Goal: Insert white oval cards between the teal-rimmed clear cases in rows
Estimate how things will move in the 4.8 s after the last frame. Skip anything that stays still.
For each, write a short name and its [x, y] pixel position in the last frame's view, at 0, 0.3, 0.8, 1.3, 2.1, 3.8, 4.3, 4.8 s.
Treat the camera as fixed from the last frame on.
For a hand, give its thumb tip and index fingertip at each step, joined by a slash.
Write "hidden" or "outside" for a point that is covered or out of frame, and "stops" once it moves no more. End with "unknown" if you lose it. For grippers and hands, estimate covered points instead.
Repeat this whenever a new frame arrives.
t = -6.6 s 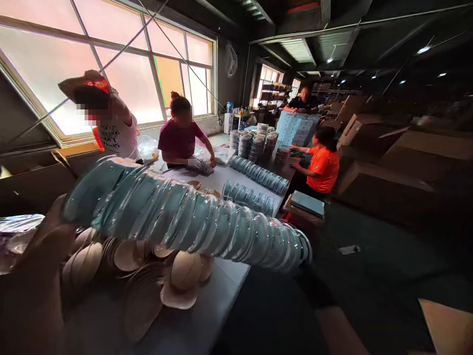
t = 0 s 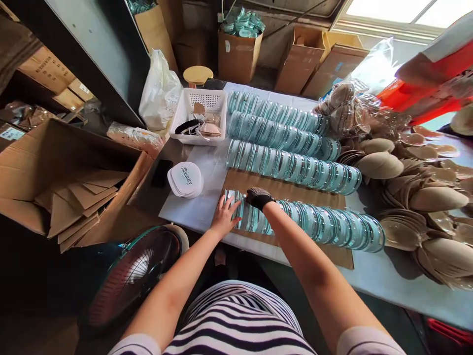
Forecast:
left hand: [241, 217]/[240, 203] [240, 218]/[240, 204] [240, 217]/[240, 202] [254, 225]/[257, 207] [252, 223]/[256, 204] [246, 213]/[248, 197] [283, 227]/[284, 208] [280, 227]/[282, 210]
right hand: [248, 199]/[250, 198] [244, 199]/[246, 197] [242, 236]/[240, 233] [261, 202]/[261, 200] [273, 217]/[272, 216] [244, 233]/[244, 237] [285, 204]/[284, 204] [282, 247]/[278, 246]

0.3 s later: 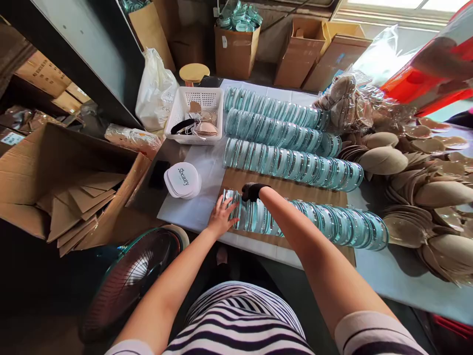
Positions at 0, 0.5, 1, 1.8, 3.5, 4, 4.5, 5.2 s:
left hand: [239, 218]/[238, 203] [238, 217]/[238, 202] [252, 225]/[255, 206] [251, 223]/[255, 204] [244, 213]/[246, 196] [282, 226]/[284, 207] [279, 226]/[281, 208] [298, 231]/[299, 211]
right hand: [242, 198]/[245, 196] [241, 236]/[239, 233] [259, 201]/[260, 199] [272, 216]/[271, 215] [242, 233]/[243, 237] [284, 202]/[283, 202] [281, 246]/[278, 245] [301, 211]/[298, 211]

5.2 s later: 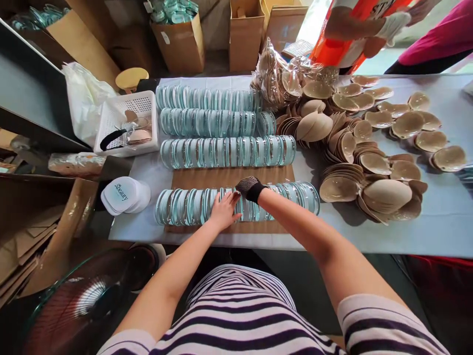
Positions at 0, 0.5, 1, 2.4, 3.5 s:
left hand: [240, 213]/[240, 195] [241, 214]/[241, 196] [257, 215]/[255, 196] [271, 215]/[271, 194] [288, 214]/[287, 192]
right hand: [241, 194]/[241, 194] [249, 224]/[250, 225] unknown

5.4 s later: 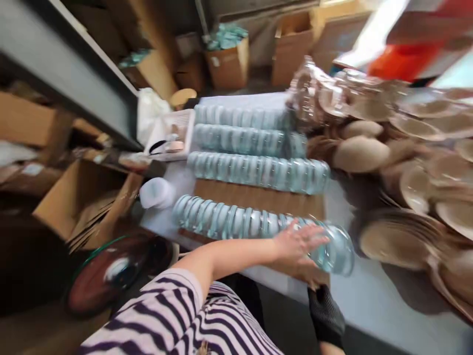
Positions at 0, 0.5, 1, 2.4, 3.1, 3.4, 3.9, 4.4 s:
bunch of white oval cards: [153, 192] [153, 192] [163, 189] [148, 186] [161, 205] [220, 244] [298, 272] [306, 250]
left hand: [312, 260]/[321, 236] [143, 204]/[137, 201] [161, 198]/[156, 192] [146, 191]/[148, 188] [160, 203]/[168, 201] [213, 236]/[221, 233] [290, 275]/[296, 270] [302, 250]/[301, 245]
right hand: [306, 279]/[307, 283] [186, 204]/[190, 202] unknown

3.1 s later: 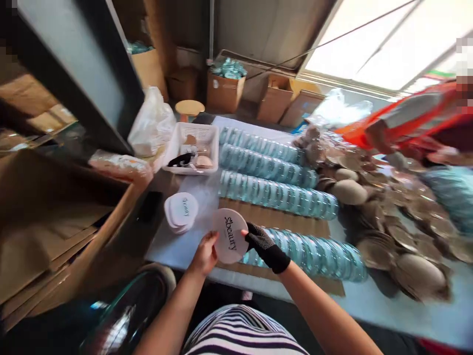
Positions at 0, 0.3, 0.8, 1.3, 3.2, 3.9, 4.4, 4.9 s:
bunch of white oval cards: [230, 236] [309, 277] [379, 295] [360, 273] [365, 250] [339, 236] [339, 240] [339, 241]
single white oval card: hidden hidden hidden hidden hidden [376, 304] [344, 277] hidden
left hand: [219, 232]/[221, 228] [297, 269]/[294, 264] [384, 299]/[369, 293] [363, 274]/[354, 268] [363, 251]/[354, 245] [335, 238]/[330, 232] [335, 240]/[330, 234] [336, 240]/[333, 236]
right hand: [241, 231]/[234, 227] [329, 273]/[314, 270] [401, 299]/[369, 285] [379, 283]/[370, 265] [391, 272]/[381, 267] [398, 322]/[384, 316] [349, 282]/[343, 282] [342, 275]/[332, 270]

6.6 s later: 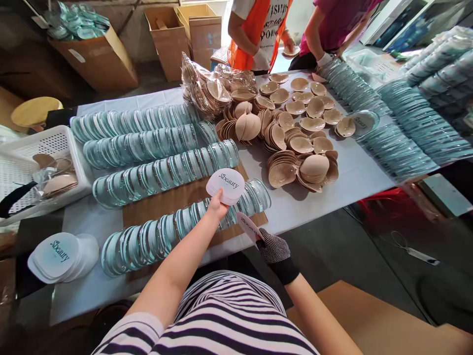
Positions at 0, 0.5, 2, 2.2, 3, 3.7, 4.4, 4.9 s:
bunch of white oval cards: [225, 185] [226, 186] [226, 186] [227, 187] [210, 204] [212, 193] stops
single white oval card: [249, 228] [242, 216] hidden hidden hidden hidden hidden hidden
single white oval card: hidden hidden hidden hidden [238, 187] [229, 223] hidden hidden
left hand: [222, 188]/[222, 183] [222, 188]/[222, 184] [222, 190]/[223, 185] [223, 190]/[224, 185] [205, 205]/[204, 200] [207, 195]/[211, 191] stops
right hand: [256, 235]/[254, 229] [253, 229]/[251, 222] [236, 217]/[233, 217] [232, 213]/[229, 218] [243, 198]/[244, 192] [237, 231]/[237, 228] [228, 221]/[228, 222] [234, 203]/[234, 199]

